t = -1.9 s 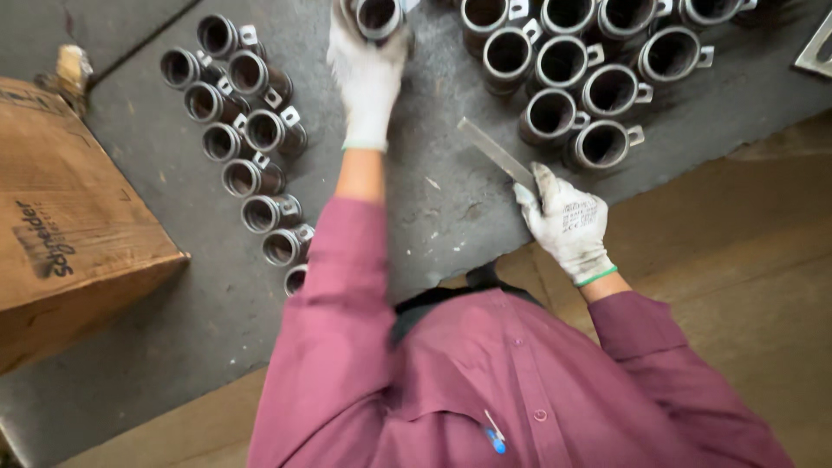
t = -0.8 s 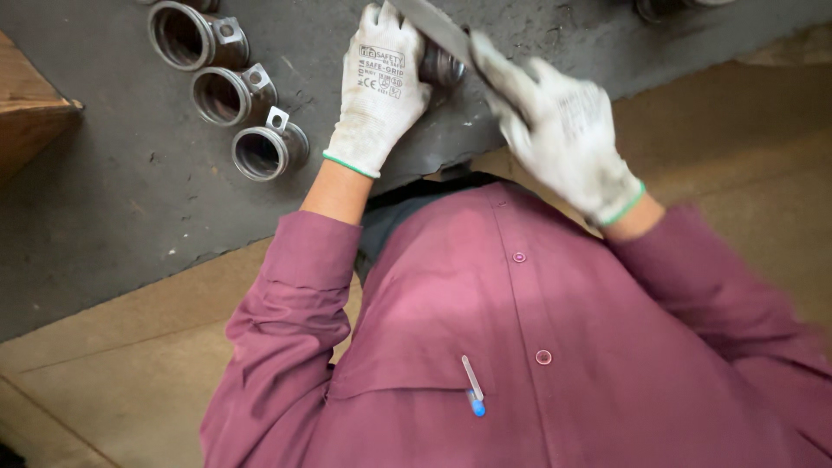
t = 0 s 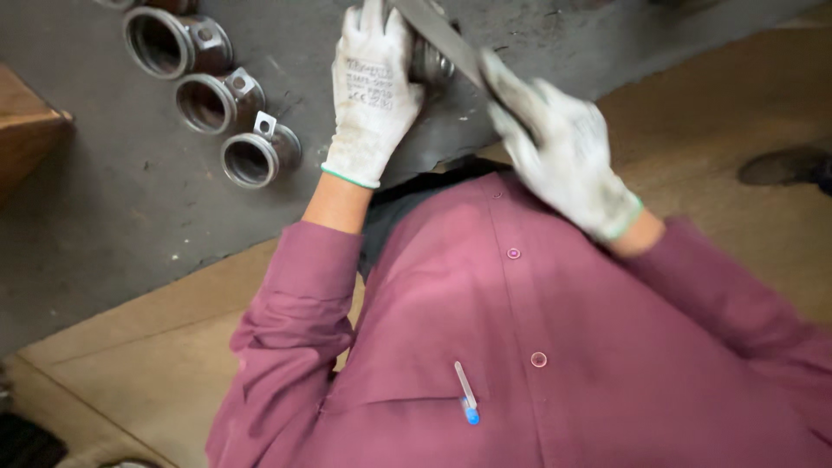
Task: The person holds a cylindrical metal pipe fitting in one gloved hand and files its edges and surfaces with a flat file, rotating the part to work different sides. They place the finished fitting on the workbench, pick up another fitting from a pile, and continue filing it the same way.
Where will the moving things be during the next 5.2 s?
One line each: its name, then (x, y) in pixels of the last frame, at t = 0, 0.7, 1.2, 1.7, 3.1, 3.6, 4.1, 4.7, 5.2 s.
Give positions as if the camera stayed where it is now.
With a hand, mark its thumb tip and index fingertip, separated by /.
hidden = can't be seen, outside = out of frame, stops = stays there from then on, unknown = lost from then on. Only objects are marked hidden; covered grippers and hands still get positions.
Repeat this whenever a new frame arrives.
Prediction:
flat metal file: (452, 45) (437, 73) (439, 42) (446, 39) (532, 132) (531, 113) (456, 141) (494, 50) (437, 51)
cylindrical metal pipe fitting with tab: (432, 55) (422, 47) (412, 72) (411, 61) (411, 124) (407, 143) (440, 174) (437, 147) (406, 80)
left hand: (410, 85)/(403, 24) (404, 75)/(408, 12) (393, 78)/(397, 16) (405, 72)/(400, 17) (359, 82)/(467, 81) (364, 92)/(470, 80) (383, 122)/(501, 103) (396, 101)/(483, 93) (418, 115)/(375, 56)
right hand: (497, 113)/(491, 62) (477, 119)/(472, 64) (480, 110)/(476, 54) (497, 112)/(488, 54) (581, 166)/(574, 129) (561, 150)/(554, 105) (539, 190)/(521, 124) (505, 158)/(491, 109) (436, 100)/(429, 80)

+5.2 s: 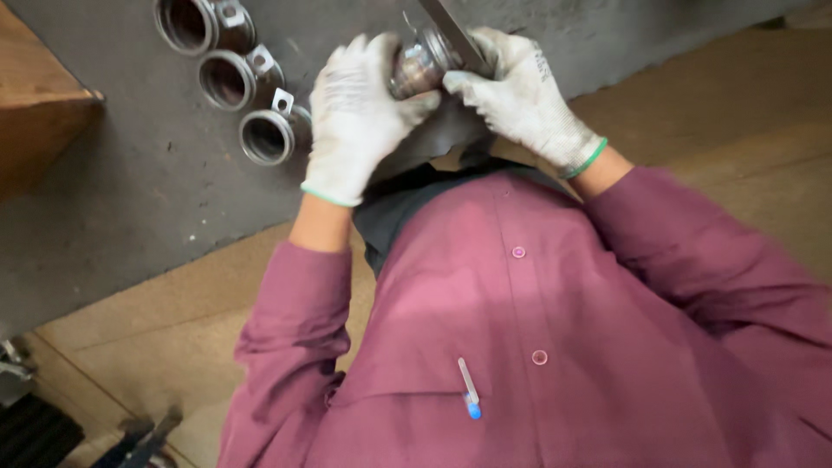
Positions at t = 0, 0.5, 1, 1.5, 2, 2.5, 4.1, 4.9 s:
flat metal file: (452, 32) (487, 85) (458, 62) (466, 73) (496, 88) (480, 86) (542, 94) (498, 80)
cylindrical metal pipe fitting with tab: (421, 62) (427, 50) (429, 63) (432, 70) (440, 74) (453, 73) (456, 67) (456, 63)
left hand: (432, 98)/(391, 38) (446, 78)/(394, 23) (442, 82)/(410, 61) (440, 75)/(414, 71) (452, 83)/(422, 75) (455, 75)/(440, 79) (448, 68)/(443, 67) (442, 70)/(440, 70)
right hand: (450, 82)/(444, 63) (527, 127)/(529, 61) (493, 126)/(463, 79) (496, 127)/(471, 79) (543, 157)/(537, 98) (509, 131)/(491, 78) (573, 161)/(575, 103) (525, 139)/(519, 72)

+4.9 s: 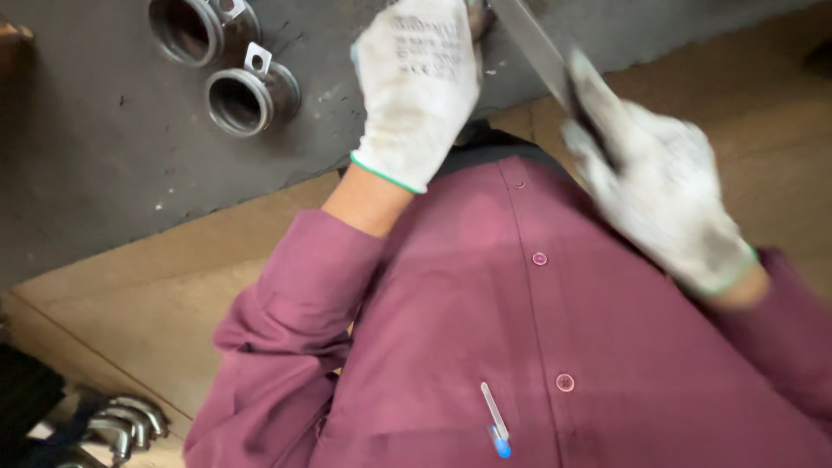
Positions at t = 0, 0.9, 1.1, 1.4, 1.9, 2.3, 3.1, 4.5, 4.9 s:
flat metal file: (536, 49) (529, 27) (526, 27) (539, 47) (508, 15) (557, 45) (554, 61) (515, 19) (529, 32)
cylindrical metal pipe fitting with tab: (477, 18) (481, 10) (493, 19) (485, 5) (473, 13) (480, 17) (468, 35) (495, 41) (465, 33)
left hand: (459, 26)/(456, 26) (466, 16)/(465, 16) (472, 2)/(469, 11) (460, 17)/(457, 20) (457, 28)/(448, 28) (470, 30)/(455, 22) (480, 68)/outside (483, 70)/outside (482, 58)/outside
right hand: (558, 128)/(563, 42) (546, 91)/(560, 12) (535, 72)/(542, 3) (572, 128)/(581, 66) (530, 64)/(535, 4) (570, 108)/(588, 36) (590, 149)/(601, 73) (573, 109)/(560, 24) (586, 137)/(590, 70)

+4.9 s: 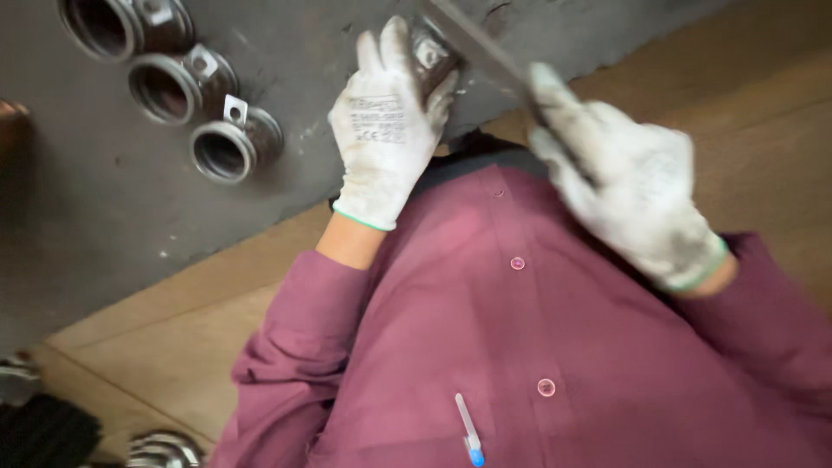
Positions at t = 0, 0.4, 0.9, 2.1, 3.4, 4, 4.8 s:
flat metal file: (487, 55) (509, 75) (493, 86) (462, 115) (645, 164) (643, 124) outside
cylindrical metal pipe fitting with tab: (432, 57) (415, 53) (411, 52) (400, 56) (490, 173) (351, 56) outside
left hand: (452, 78)/(392, 17) (439, 84)/(381, 17) (435, 73)/(384, 10) (429, 62)/(389, 61) (514, 197)/(461, 154) (407, 63)/(282, 19) outside
right hand: (556, 144)/(548, 84) (558, 165)/(558, 109) (546, 162)/(539, 104) (471, 164)/(470, 123) (643, 230)/(666, 179) (648, 192)/(667, 133) (625, 67)/outside

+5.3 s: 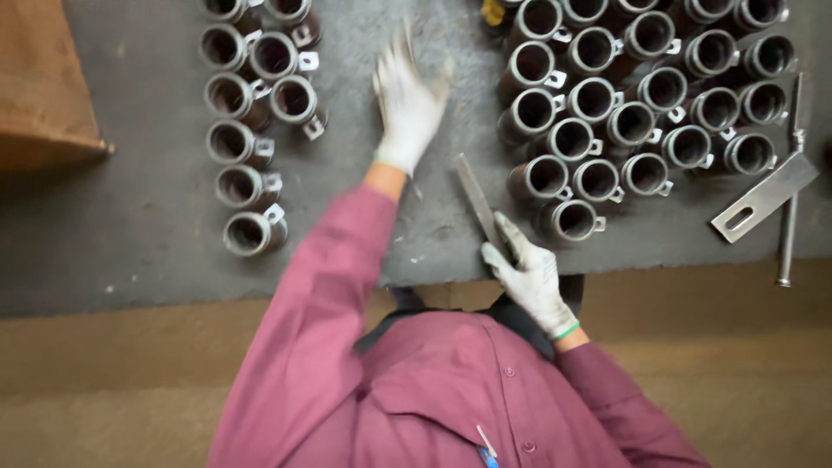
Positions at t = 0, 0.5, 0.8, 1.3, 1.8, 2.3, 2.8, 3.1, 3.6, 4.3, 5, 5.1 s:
flat metal file: (480, 208) (490, 208) (501, 216) (457, 252) (528, 272) (423, 290) (471, 304) (435, 319) (510, 261) (507, 255) (490, 284) (480, 299)
cylindrical metal pipe fitting with tab: hidden hidden (416, 236) (417, 242) (434, 245) (455, 284) (458, 305) (455, 300) (447, 300) (436, 292) (405, 247) (409, 257)
right hand: (484, 251)/(498, 216) (490, 252)/(506, 219) (490, 253)/(517, 214) (470, 304)/(480, 262) (517, 327)/(537, 290) (503, 343)/(483, 304) (516, 341)/(477, 302) (517, 341)/(476, 319) (536, 326)/(536, 285) (512, 308)/(516, 277) (503, 334)/(510, 296) (501, 342)/(504, 301)

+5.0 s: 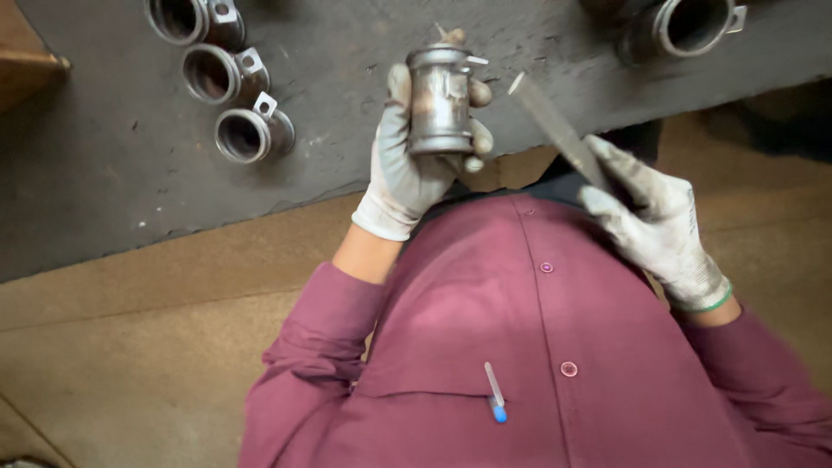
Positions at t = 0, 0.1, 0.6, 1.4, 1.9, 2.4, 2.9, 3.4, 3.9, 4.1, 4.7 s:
flat metal file: (562, 133) (549, 155) (460, 155) (590, 120) (596, 183) (580, 167) (569, 130) (520, 187) (587, 176) (594, 131) (551, 64)
cylindrical metal pipe fitting with tab: (439, 101) (447, 114) (499, 147) (452, 156) (462, 168) (434, 136) (445, 130) (446, 130) (456, 125) (433, 104) (303, 16)
left hand: (387, 71)/(456, 37) (395, 76)/(463, 37) (466, 95)/(509, 69) (420, 97)/(514, 87) (419, 147)/(503, 99) (386, 84)/(484, 62) (398, 89)/(490, 65) (400, 98)/(494, 65) (400, 91)/(498, 60) (385, 94)/(447, 37) (304, 29)/(295, 37)
right hand: (584, 195)/(590, 144) (581, 205)/(584, 152) (555, 207)/(518, 159) (649, 194)/(630, 133) (623, 210)/(640, 168) (630, 200)/(620, 158) (596, 186)/(602, 133) (563, 213)/(550, 161) (616, 204)/(615, 155) (627, 178)/(638, 130) (577, 111)/(593, 69)

